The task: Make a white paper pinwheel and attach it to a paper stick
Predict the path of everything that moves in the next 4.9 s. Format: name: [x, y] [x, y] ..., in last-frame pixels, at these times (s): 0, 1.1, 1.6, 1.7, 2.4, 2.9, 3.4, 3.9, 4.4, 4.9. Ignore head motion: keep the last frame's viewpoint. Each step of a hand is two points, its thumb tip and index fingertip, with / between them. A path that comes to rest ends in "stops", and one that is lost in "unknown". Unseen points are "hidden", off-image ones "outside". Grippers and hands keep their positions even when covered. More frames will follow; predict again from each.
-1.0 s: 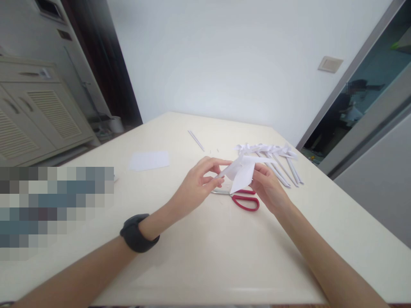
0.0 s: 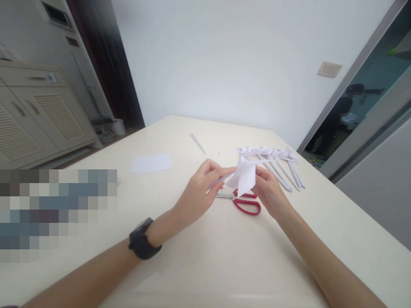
white paper pinwheel on a stick: [240, 173] [239, 178] [238, 175] [239, 169] [223, 164] [232, 172] [232, 167] [236, 163] [253, 154] [251, 157]
left hand: [221, 183]/[238, 169] [224, 185]/[240, 171] [227, 183]/[236, 170] [227, 181]/[231, 169] [219, 172]/[220, 162] [227, 179]/[228, 171] [226, 180]/[226, 174] [229, 186]/[235, 184] [225, 184]/[229, 187] [226, 188]/[228, 191]
right hand: [247, 176]/[249, 179] [245, 177]/[240, 175] [246, 174]/[245, 180] [248, 171]/[247, 182] [216, 211]/[210, 209] [212, 210]/[208, 214] [213, 207]/[212, 209] [223, 195]/[221, 199] [253, 175]/[248, 180] [260, 175]/[256, 179]

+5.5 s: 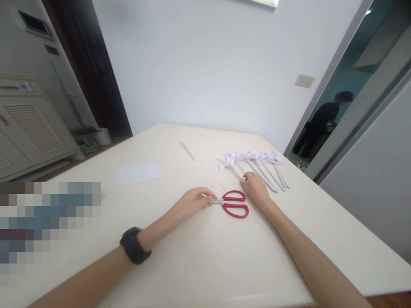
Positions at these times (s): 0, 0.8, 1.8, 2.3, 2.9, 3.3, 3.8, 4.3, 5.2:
white paper pinwheel on a stick: [249, 163] [249, 163] [249, 163] [251, 163] [256, 163] stops
white paper pinwheel on a stick: [257, 163] [257, 163] [257, 163] [259, 163] [264, 163] stops
left hand: [213, 197]/[217, 201] [211, 201]/[216, 203] [210, 206]/[218, 210] stops
right hand: [244, 182]/[244, 178] [249, 183]/[248, 182] [267, 177]/[265, 173] [266, 179]/[262, 172] [272, 179]/[269, 172] [268, 176]/[268, 169] [254, 179]/[250, 173] [259, 180]/[252, 175] [248, 180]/[246, 178]

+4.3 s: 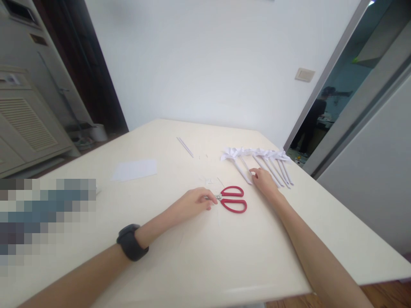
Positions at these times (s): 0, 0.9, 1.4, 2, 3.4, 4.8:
white paper pinwheel on a thin stick: [242, 159] [244, 157] [244, 157] [244, 157] [252, 158] [250, 158]
right hand: [257, 176]/[250, 171] [246, 176]/[244, 173] [251, 170]/[251, 169] [272, 175]/[272, 171] [266, 173]/[265, 170] [230, 186]/[230, 184]

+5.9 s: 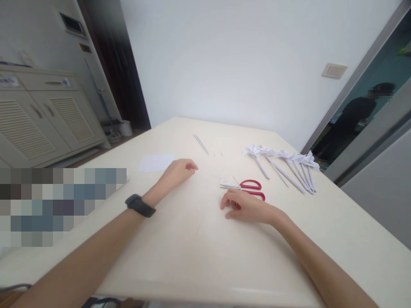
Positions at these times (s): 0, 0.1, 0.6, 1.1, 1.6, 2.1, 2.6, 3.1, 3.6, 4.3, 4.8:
white paper square: [159, 162] [159, 162] [159, 161] [162, 163] [163, 162] [163, 160] [163, 160] [169, 160] [237, 201] [232, 183] [233, 184]
left hand: [192, 170]/[196, 170] [186, 167]/[189, 165] [166, 166]/[166, 161] [174, 167]/[171, 165] [167, 167]/[172, 166] [165, 163]/[166, 166] [165, 166]/[165, 167] [186, 155]/[188, 156] [232, 199]/[234, 203] [199, 173]/[209, 151] unknown
right hand: [231, 214]/[226, 210] [233, 204]/[229, 204] [239, 191]/[236, 196] [238, 192]/[235, 196] [238, 191]/[235, 196] [238, 192]/[236, 196] [238, 193]/[235, 197] [237, 185]/[232, 189] [236, 182]/[231, 185] [243, 181]/[240, 175] [243, 182]/[240, 176]

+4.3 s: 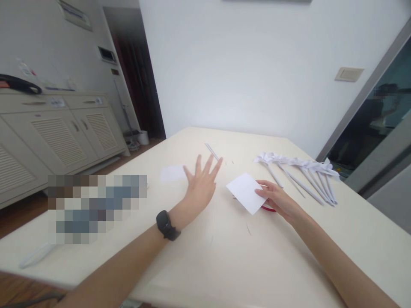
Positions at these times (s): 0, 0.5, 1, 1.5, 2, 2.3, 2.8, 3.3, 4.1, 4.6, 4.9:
white paper square: [247, 192] [247, 193] [247, 194] [243, 197] [242, 186] [242, 184] [245, 185] [244, 178] [245, 183] [251, 180] [253, 180]
right hand: [257, 190]/[253, 184] [257, 191]/[254, 184] [256, 191]/[252, 186] [254, 194]/[250, 188] [256, 188]/[255, 188] [260, 183]/[263, 187] [262, 180]/[262, 188] [251, 195]/[249, 201] [258, 185]/[250, 186] [264, 179]/[257, 184] [265, 178]/[258, 180]

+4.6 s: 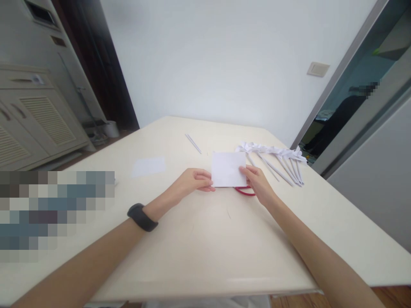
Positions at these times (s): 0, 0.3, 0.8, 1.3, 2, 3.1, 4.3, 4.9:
white paper square: [229, 169] [230, 169] [229, 169] [223, 172] [216, 176] [221, 178] stops
left hand: [216, 182]/[214, 181] [215, 183]/[215, 182] [214, 183]/[214, 183] [212, 180]/[212, 179] [213, 182]/[219, 182] [219, 187]/[218, 187] [220, 188]/[219, 189] [220, 188]/[218, 190]
right hand: [241, 167]/[235, 172] [242, 166]/[236, 168] [240, 167]/[233, 165] [235, 173]/[226, 162] [231, 185]/[214, 171] [228, 182]/[221, 170] [227, 182]/[222, 170] [225, 184]/[221, 171]

